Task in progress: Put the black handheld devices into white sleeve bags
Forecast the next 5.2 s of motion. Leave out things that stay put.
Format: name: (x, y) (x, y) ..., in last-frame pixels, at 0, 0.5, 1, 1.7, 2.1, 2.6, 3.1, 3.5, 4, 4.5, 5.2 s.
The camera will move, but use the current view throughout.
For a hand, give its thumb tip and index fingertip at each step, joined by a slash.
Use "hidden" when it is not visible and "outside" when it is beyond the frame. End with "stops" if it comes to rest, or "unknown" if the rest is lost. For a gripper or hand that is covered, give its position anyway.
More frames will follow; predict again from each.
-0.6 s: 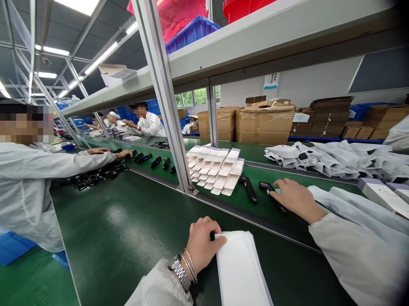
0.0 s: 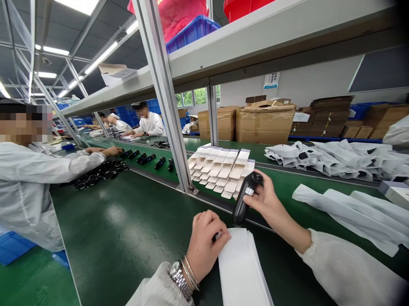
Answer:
black handheld device: (224, 180) (224, 180) (283, 192) (244, 207) hidden hidden hidden hidden hidden hidden hidden
white sleeve bag: (242, 269) (241, 268) (349, 211) (349, 211) (349, 211) hidden hidden hidden hidden hidden hidden
white sleeve bag: hidden hidden (243, 270) (245, 273) (256, 254) (347, 180) hidden hidden hidden hidden hidden
left hand: (226, 233)/(226, 238) (218, 221)/(219, 228) (220, 230)/(221, 239) (229, 236)/(230, 242) (221, 221)/(221, 230) (220, 221)/(222, 229) (216, 227)/(220, 232) (216, 235)/(218, 237) (216, 237)/(219, 238) (215, 234)/(220, 236) (231, 229)/(226, 234)
right hand: (244, 196)/(255, 172) (230, 224)/(236, 232) (282, 194)/(284, 185) (243, 203)/(249, 182) (246, 208)/(246, 217) (340, 161)/(335, 153) (239, 214)/(236, 220) (238, 220)/(234, 224) (236, 222)/(234, 228) (237, 218)/(234, 225) (246, 213)/(240, 218)

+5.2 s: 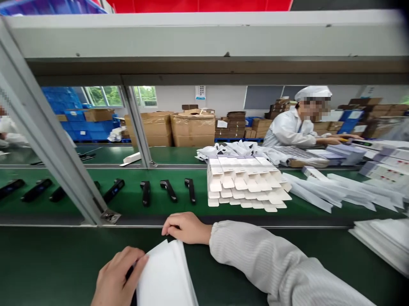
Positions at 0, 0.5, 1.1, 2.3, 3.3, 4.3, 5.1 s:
black handheld device: (114, 190) (114, 190) (114, 190) (114, 190) (121, 241) hidden hidden
black handheld device: hidden (62, 204) (62, 204) (62, 204) (62, 204) (62, 204) (69, 256)
white sleeve bag: (164, 276) (161, 287) (153, 298) (187, 182) (208, 203) stops
white sleeve bag: hidden hidden hidden (156, 297) outside (195, 202) (202, 204)
left hand: (148, 258)/(145, 267) (145, 257)/(143, 270) (137, 266)/(134, 274) (138, 279)/(132, 282) (138, 272)/(134, 279) (132, 277)/(130, 288) (137, 273)/(132, 281)
right hand: (170, 228)/(163, 237) (170, 223)/(161, 229) (164, 203)/(172, 183) (188, 181)/(187, 184) (139, 237)/(156, 203) (172, 184)/(170, 180) (141, 226)/(151, 199)

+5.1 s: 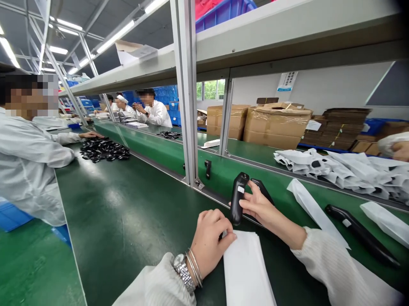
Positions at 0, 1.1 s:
white sleeve bag: (246, 269) (270, 192)
left hand: (233, 235)/(231, 238) (229, 239)/(224, 234)
right hand: (238, 199)/(242, 180) (262, 164)/(262, 169)

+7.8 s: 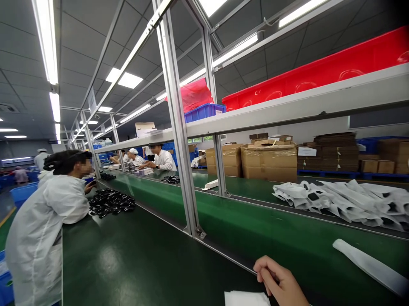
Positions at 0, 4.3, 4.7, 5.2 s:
right hand: (259, 267)/(256, 276) (277, 273)/(265, 274) (278, 277)/(265, 278) (277, 275)/(267, 277)

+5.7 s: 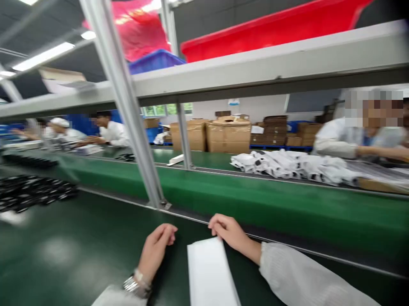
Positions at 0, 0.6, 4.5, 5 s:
left hand: (163, 232)/(165, 239) (156, 238)/(161, 247) unknown
right hand: (207, 228)/(201, 231) (199, 233)/(197, 240) (209, 230)/(201, 232) (209, 230)/(200, 233)

